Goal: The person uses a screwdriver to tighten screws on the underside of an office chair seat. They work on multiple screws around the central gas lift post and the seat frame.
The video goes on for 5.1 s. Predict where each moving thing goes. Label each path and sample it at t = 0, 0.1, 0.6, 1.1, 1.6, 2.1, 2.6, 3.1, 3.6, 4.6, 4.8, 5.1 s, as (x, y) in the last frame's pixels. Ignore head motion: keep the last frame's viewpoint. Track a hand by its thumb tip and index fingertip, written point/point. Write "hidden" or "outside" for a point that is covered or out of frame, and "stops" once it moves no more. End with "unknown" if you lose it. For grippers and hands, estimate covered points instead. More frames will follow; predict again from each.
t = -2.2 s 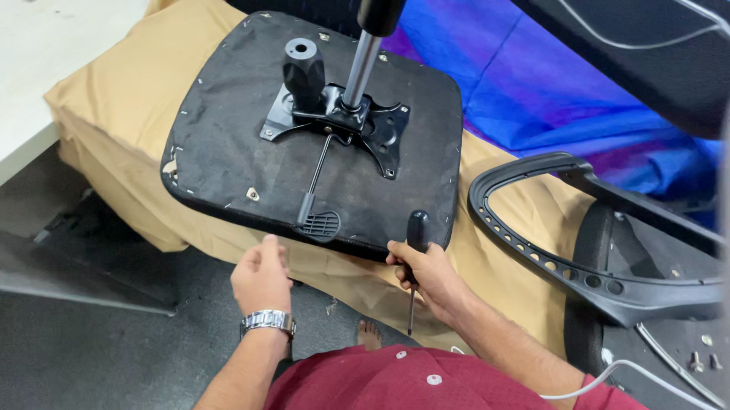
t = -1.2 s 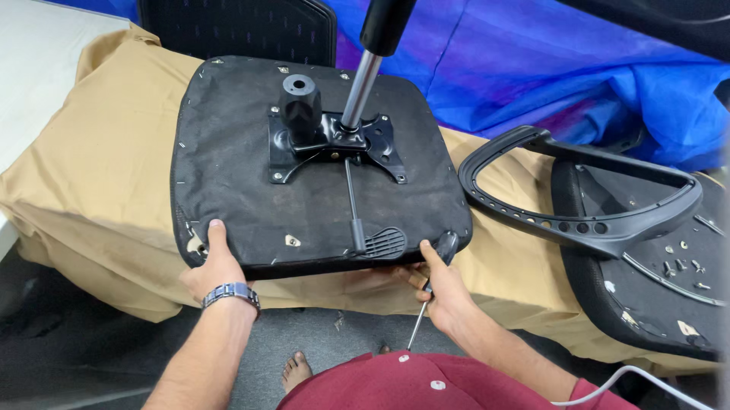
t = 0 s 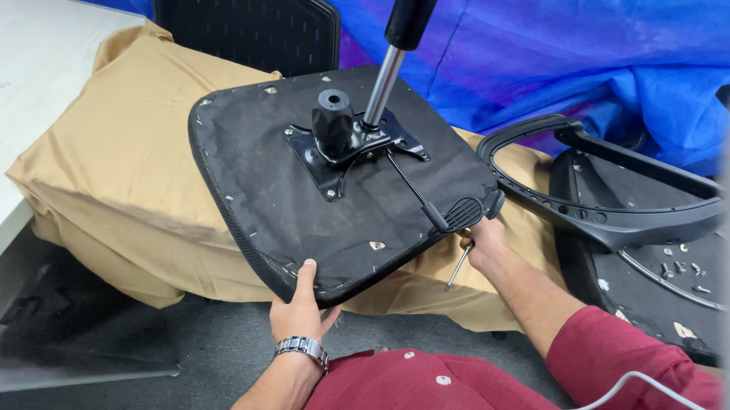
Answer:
black office chair seat with gas lift: (342, 173) (344, 177) (351, 179) (349, 184) (340, 183) (335, 181) (335, 183) (356, 194) (372, 187) (365, 179) stops
black-handled screwdriver: (477, 233) (477, 236) (453, 291) (425, 299) (438, 290) (427, 295) (431, 299) (468, 302) (494, 249) (473, 177) (467, 176) (461, 180)
silver mounting plate screw: (331, 194) (331, 194) (331, 194) (331, 194) (331, 194) (331, 194) (331, 194) (331, 194) (331, 194) (331, 194) (331, 194) (429, 194)
left hand: (309, 263)/(307, 273) (313, 264)/(315, 281) (284, 226)/(271, 254) (266, 189)/(248, 208) (254, 208)/(240, 225) (244, 150)/(206, 130) (243, 142)/(210, 159) (237, 171)/(211, 193) (251, 198)/(229, 223) (399, 210)/(404, 200) stops
right hand: (469, 211)/(469, 212) (466, 215)/(466, 215) (445, 262)/(434, 264) (412, 266)/(412, 275) (420, 270)/(421, 286) (413, 269)/(412, 277) (411, 273)/(411, 275) (455, 275)/(448, 274) (476, 227)/(470, 234) (453, 172)/(459, 171) (447, 174)/(452, 178) (438, 180)/(446, 181)

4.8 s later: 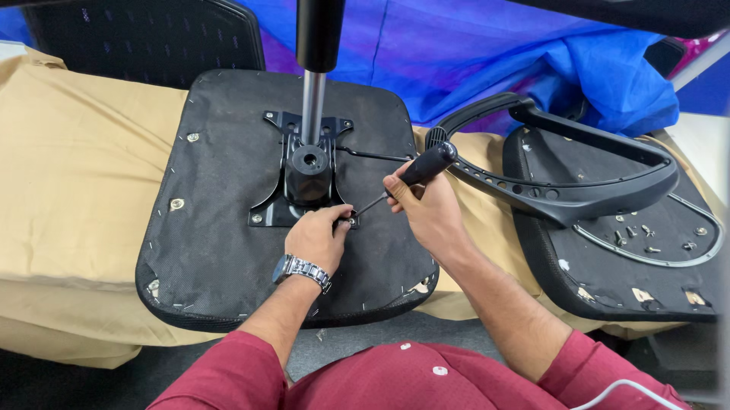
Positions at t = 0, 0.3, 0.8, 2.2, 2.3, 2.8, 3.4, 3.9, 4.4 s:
black-handled screwdriver: (408, 178) (403, 182) (382, 173) (386, 176) (384, 175) (379, 174) (377, 173) (380, 175) (388, 176)
left hand: (347, 223)/(350, 211) (350, 224)/(353, 212) (362, 223)/(356, 217) (363, 220)/(363, 214) (361, 219)/(360, 215) (365, 224)/(360, 217) stops
right hand: (387, 179)/(394, 181) (379, 186)/(389, 185) (361, 193)/(371, 173) (377, 190)/(378, 162) (371, 197)/(377, 172) (364, 194)/(373, 170) (367, 193)/(376, 168) (367, 190)/(377, 162) (377, 187)/(385, 150)

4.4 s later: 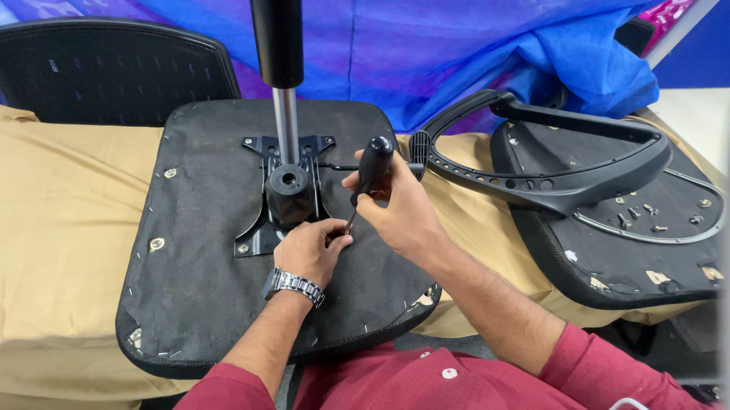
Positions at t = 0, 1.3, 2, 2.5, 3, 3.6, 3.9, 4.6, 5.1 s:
right hand: (354, 194)/(359, 156) (348, 199)/(358, 164) (351, 195)/(353, 159) (349, 198)/(353, 160) (345, 201)/(352, 171) (351, 191)/(355, 160) (341, 202)/(352, 172) stops

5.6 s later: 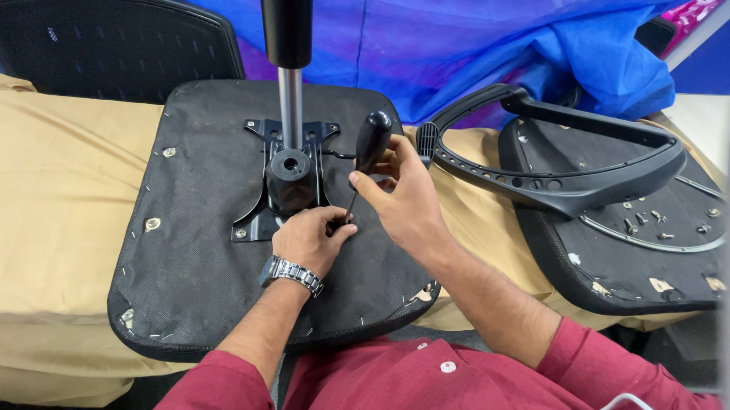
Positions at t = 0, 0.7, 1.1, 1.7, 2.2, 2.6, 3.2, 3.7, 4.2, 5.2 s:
right hand: (352, 177)/(366, 144) (353, 184)/(362, 155) (347, 186)/(357, 158) (349, 176)/(354, 152) (358, 176)/(366, 142) (355, 180)/(364, 145) (348, 186)/(358, 160) (354, 175)/(366, 144) (356, 174)/(362, 145) (354, 179)/(361, 142)

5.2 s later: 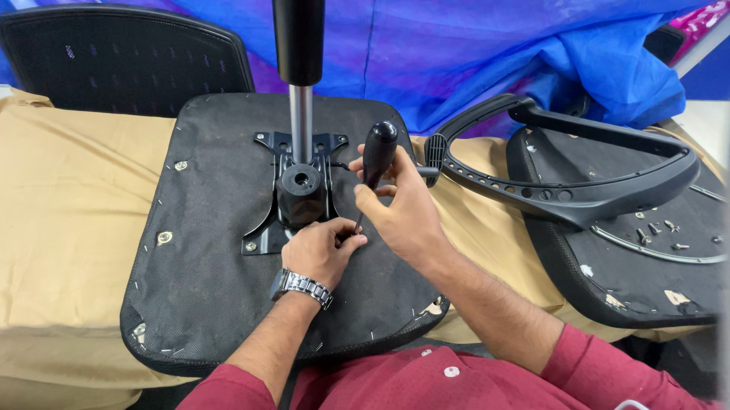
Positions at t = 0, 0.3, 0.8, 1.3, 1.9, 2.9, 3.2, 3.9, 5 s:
black-handled screwdriver: (372, 173) (369, 170) (374, 174) (376, 175) (369, 182) (367, 174) (372, 177) (381, 177) (377, 188)
right hand: (359, 190)/(365, 153) (361, 188)/(363, 160) (356, 185)/(363, 155) (361, 189)/(365, 157) (344, 203)/(355, 174) (353, 185)/(368, 152) (352, 196)/(362, 166) (370, 192)/(373, 153) (342, 198)/(355, 168)

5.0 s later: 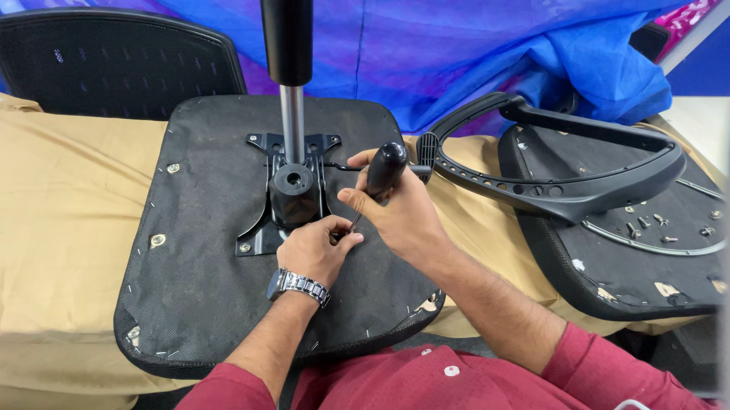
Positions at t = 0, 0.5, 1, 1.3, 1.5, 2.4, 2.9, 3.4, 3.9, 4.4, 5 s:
black-handled screwdriver: (375, 186) (373, 175) (361, 177) (373, 177) (374, 172) (372, 173) (370, 177) (374, 180) (367, 181) (375, 180) (378, 174)
right hand: (341, 197)/(353, 166) (350, 191)/(369, 163) (346, 189)/(357, 163) (346, 194)/(360, 167) (356, 184)/(365, 151) (357, 191)/(362, 153) (355, 191)/(362, 161) (352, 194)/(363, 167) (349, 198)/(359, 175) (351, 194)/(364, 168) (370, 185)/(371, 147)

